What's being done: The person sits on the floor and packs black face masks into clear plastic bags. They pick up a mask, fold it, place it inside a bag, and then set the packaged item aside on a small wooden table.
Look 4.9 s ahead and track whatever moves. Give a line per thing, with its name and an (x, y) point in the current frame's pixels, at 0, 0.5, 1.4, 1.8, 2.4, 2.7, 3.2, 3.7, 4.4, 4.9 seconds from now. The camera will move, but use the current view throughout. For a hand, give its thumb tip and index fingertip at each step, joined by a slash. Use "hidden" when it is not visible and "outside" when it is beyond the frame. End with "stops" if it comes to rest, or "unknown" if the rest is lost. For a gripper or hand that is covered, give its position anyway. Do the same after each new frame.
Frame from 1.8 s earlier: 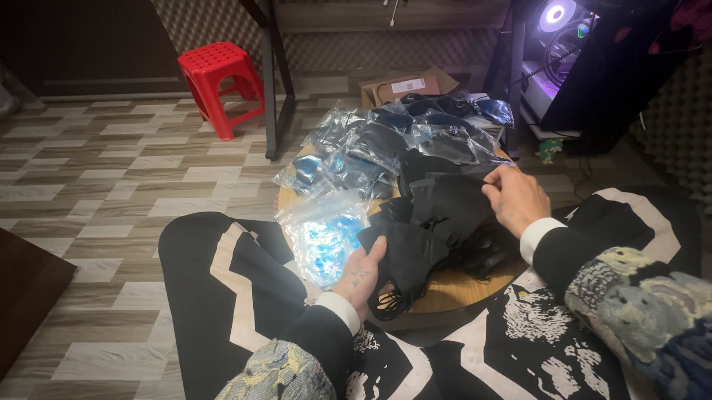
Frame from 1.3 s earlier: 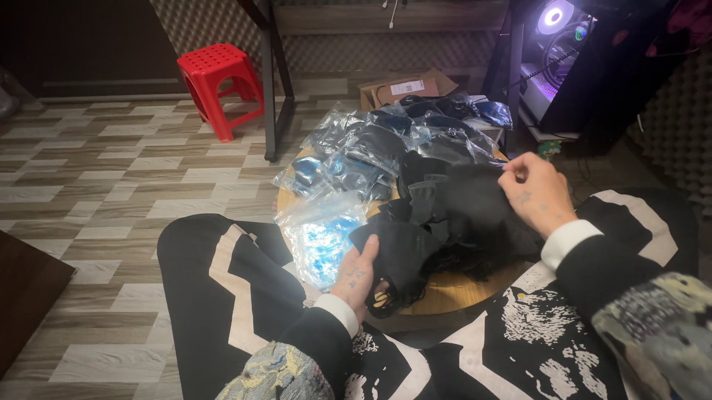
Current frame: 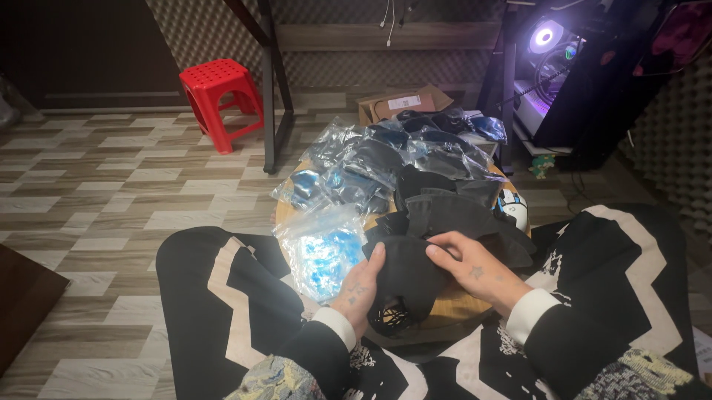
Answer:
stack of black face masks: (405, 276) (405, 276) (398, 274) (397, 273) (395, 271) (389, 264) (402, 279) (409, 275) (414, 275) (423, 255)
black face mask: (456, 217) (456, 217) (456, 217) (456, 217) (463, 220) (456, 257) (413, 276) hidden hidden hidden
left hand: (380, 243)/(400, 256) (373, 233)/(396, 228) (380, 251)/(377, 259) (384, 251)/(380, 259) (382, 249)/(373, 257) (368, 248)/(363, 256) (406, 247)/(406, 257) (391, 236)/(394, 254) (385, 233)/(398, 230) (400, 250)/(394, 245)
right hand: (429, 247)/(424, 246) (427, 250)/(418, 265) (458, 216)/(462, 206) (456, 222)/(467, 193) (481, 189)/(481, 180) (465, 217)/(460, 211) (425, 248)/(426, 242) (425, 247)/(425, 250) (430, 249)/(425, 256) (419, 256)/(424, 246)

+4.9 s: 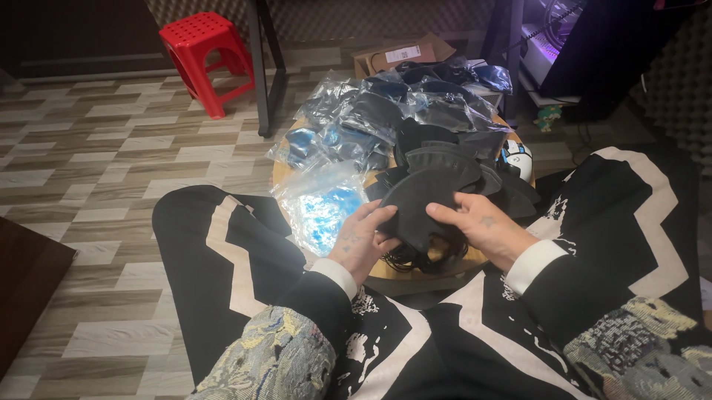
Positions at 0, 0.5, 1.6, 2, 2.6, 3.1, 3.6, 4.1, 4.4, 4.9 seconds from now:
stack of black face masks: (423, 208) (446, 184) (439, 196) (434, 183) (429, 161) (421, 188) (406, 217) (406, 215) (398, 198) (401, 180)
clear plastic bag: (320, 206) (320, 206) (333, 206) (354, 202) (388, 209) (396, 203) (408, 211) (411, 210) (397, 191) (398, 168)
left hand: (399, 202)/(393, 199) (327, 204)/(316, 199) (327, 196)/(318, 193) (358, 180)/(352, 183) (395, 198)/(385, 191) (401, 186)/(394, 180) (414, 189)/(390, 156) (409, 196)/(400, 188) (391, 182)/(378, 177) (369, 154)/(375, 162)
right hand: (419, 208)/(424, 199) (452, 186)/(454, 187) (450, 191)/(452, 190) (443, 184)/(447, 177) (431, 163)/(430, 151) (422, 187)/(423, 179) (426, 216)/(422, 213) (419, 213)/(421, 213) (447, 181)/(440, 184) (420, 207)/(422, 208)

